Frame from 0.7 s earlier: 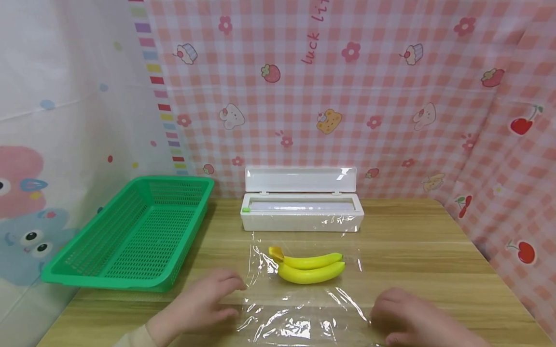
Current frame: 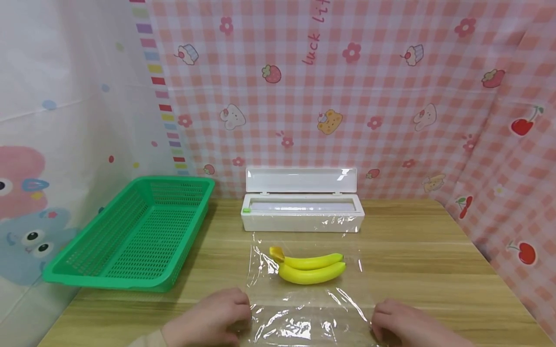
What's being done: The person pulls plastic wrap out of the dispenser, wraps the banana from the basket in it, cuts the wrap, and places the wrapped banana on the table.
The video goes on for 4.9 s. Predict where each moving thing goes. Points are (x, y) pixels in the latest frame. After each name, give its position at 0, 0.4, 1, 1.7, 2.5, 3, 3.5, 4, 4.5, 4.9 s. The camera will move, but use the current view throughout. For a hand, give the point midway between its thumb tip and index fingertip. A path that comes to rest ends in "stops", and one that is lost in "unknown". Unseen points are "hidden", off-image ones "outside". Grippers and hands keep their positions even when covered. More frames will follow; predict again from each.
clear plastic wrap sheet: (307, 294) (307, 293) (307, 291) (307, 275) (307, 263) stops
left hand: (241, 326) (242, 328) (244, 323) (243, 294) (244, 271) (245, 260) (246, 253) (249, 248) stops
right hand: (372, 335) (374, 337) (374, 333) (371, 306) (366, 279) (366, 267) (362, 257) (358, 253) (357, 249) (353, 249)

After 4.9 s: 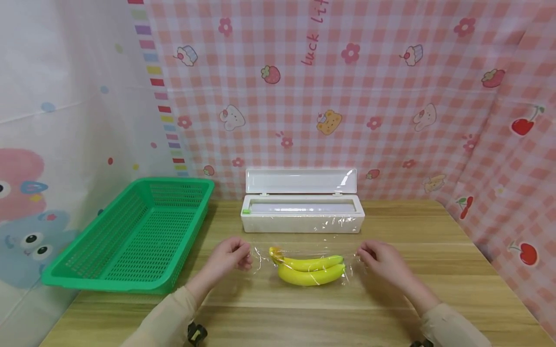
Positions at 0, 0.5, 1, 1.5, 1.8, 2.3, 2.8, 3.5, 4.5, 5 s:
left hand: (250, 247) (251, 245) (250, 244) (252, 245) (252, 245) (243, 234) (262, 238) (284, 267) (284, 258) (282, 250)
right hand: (354, 250) (353, 251) (350, 251) (346, 254) (345, 256) (350, 248) (345, 247) (333, 269) (332, 264) (332, 260)

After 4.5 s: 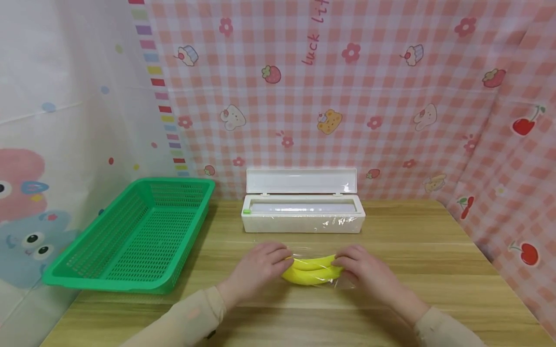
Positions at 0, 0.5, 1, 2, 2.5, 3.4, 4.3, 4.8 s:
yellow banana bunch: (311, 272) (309, 269) (308, 265) (305, 256) (305, 252) (304, 249) (304, 249) (297, 249)
clear plastic wrap sheet: (308, 258) (308, 256) (307, 252) (305, 243) (305, 239) (305, 238) (303, 237) (288, 238)
left hand: (285, 258) (283, 250) (281, 241) (278, 230) (278, 228) (278, 226) (273, 226) (267, 219)
right hand: (333, 264) (333, 260) (331, 251) (326, 233) (324, 229) (324, 224) (324, 220) (315, 220)

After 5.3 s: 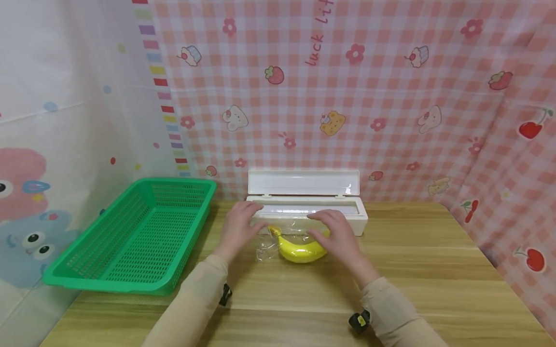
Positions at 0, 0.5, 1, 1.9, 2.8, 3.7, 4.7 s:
right hand: (305, 222) (295, 224) (287, 227) (277, 220) (267, 211) (252, 207) (247, 213)

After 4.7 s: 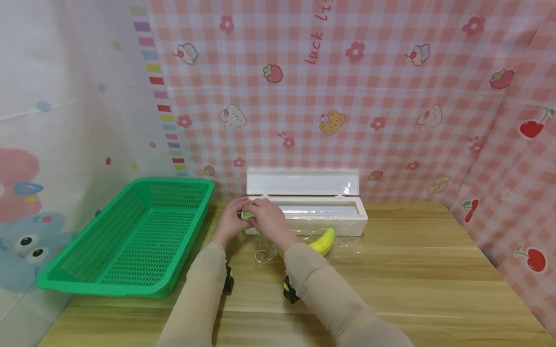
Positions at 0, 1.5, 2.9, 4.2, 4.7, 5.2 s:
right hand: (245, 213) (249, 213) (251, 210) (253, 214) (258, 212) (261, 212)

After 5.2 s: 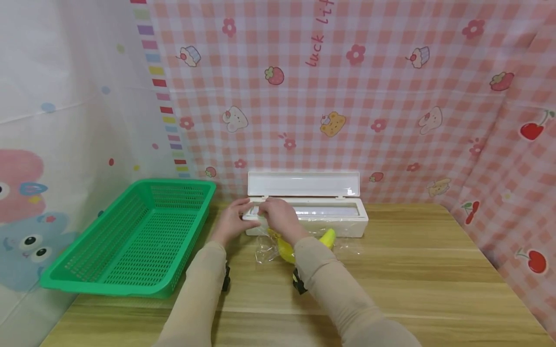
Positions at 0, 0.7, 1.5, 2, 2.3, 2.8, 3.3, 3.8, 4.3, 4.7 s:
small green cutter slider: hidden hidden (273, 214) (280, 214) (282, 214) (288, 214) (296, 214) (299, 215) stops
right hand: (262, 213) (266, 213) (272, 212) (280, 213) (282, 213) (287, 213) (296, 213) (299, 213) stops

